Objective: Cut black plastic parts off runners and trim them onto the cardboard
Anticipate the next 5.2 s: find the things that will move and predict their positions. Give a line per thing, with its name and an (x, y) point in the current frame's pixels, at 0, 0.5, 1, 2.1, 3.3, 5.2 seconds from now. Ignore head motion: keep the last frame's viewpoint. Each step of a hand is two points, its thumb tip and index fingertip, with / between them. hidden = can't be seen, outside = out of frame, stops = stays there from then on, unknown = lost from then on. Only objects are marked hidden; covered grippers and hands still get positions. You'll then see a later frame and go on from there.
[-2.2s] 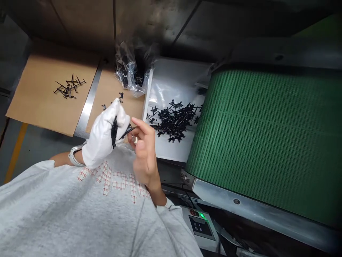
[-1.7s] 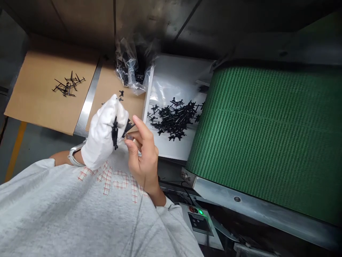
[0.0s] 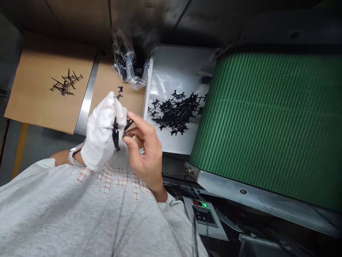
small metal trimming knife: (130, 135) (129, 133) (145, 136) (147, 137) (155, 139) (163, 129)
bunch of black plastic parts: (118, 133) (119, 132) (120, 132) (122, 132) (121, 128) (131, 96)
left hand: (111, 90)/(116, 124) (107, 85)/(112, 122) (117, 88)/(118, 121) (116, 88)/(120, 124) (123, 78)/(122, 123) (133, 73)/(134, 87)
right hand: (125, 136)/(123, 113) (125, 134)/(123, 112) (131, 132)/(129, 109) (128, 128)/(129, 130) (131, 126)/(134, 125) (152, 115)/(145, 113)

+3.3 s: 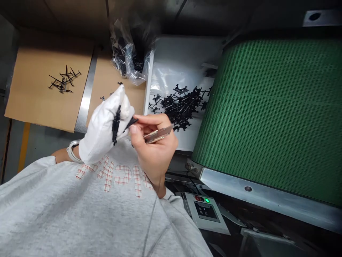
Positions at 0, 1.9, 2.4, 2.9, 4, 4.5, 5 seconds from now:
small metal trimming knife: (155, 136) (164, 125) (163, 139) hidden (156, 127) (147, 116) (154, 127)
bunch of black plastic parts: (119, 125) (130, 91) hidden hidden hidden hidden hidden
bunch of black plastic parts: (120, 88) (120, 88) (120, 88) (120, 88) (116, 90) (118, 105) (124, 125)
left hand: (120, 71)/(119, 119) (132, 67)/(133, 82) unknown
right hand: (130, 123)/(133, 122) (152, 110)/(145, 109) (164, 116)/(156, 119) unknown

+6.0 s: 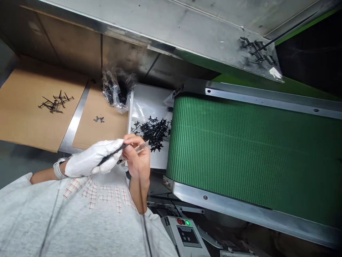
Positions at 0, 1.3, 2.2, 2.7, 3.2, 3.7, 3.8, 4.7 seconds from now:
small metal trimming knife: (138, 149) (128, 156) (127, 158) (126, 158) (126, 159) (126, 157) (126, 156) (129, 159)
bunch of black plastic parts: (113, 153) (118, 155) (118, 156) (119, 154) stops
right hand: (126, 145)/(122, 143) (121, 155)/(118, 136) (120, 158)/(118, 139) (120, 159)/(117, 139) (120, 162)/(119, 140) (121, 158)/(118, 139) (121, 158)/(118, 139) (122, 161)/(125, 140)

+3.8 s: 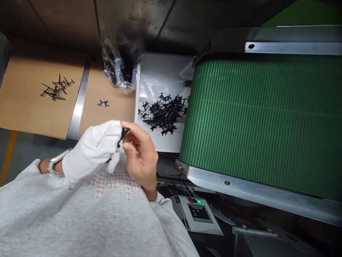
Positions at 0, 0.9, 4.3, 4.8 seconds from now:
small metal trimming knife: (128, 143) (132, 146) (142, 142) (141, 143)
right hand: (122, 145)/(116, 123) (123, 149)/(124, 123) (117, 141)/(123, 128) (119, 135)/(118, 137)

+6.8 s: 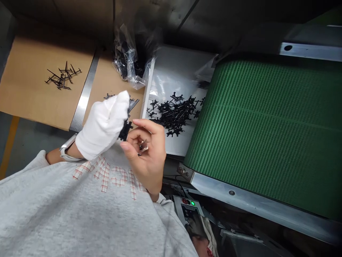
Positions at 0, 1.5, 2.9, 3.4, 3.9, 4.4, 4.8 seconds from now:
small metal trimming knife: (143, 146) (144, 136) (131, 146) (148, 141) (144, 138) (134, 145) (135, 140)
bunch of black plastic parts: (127, 124) (126, 120) (124, 123) (129, 122) (136, 121) (135, 124) (135, 124)
right hand: (119, 140)/(130, 122) (120, 127)/(119, 131) (112, 147)/(119, 127) (125, 134)/(136, 125) (140, 139)/(139, 124) (133, 141)/(143, 121) (132, 140)/(137, 118)

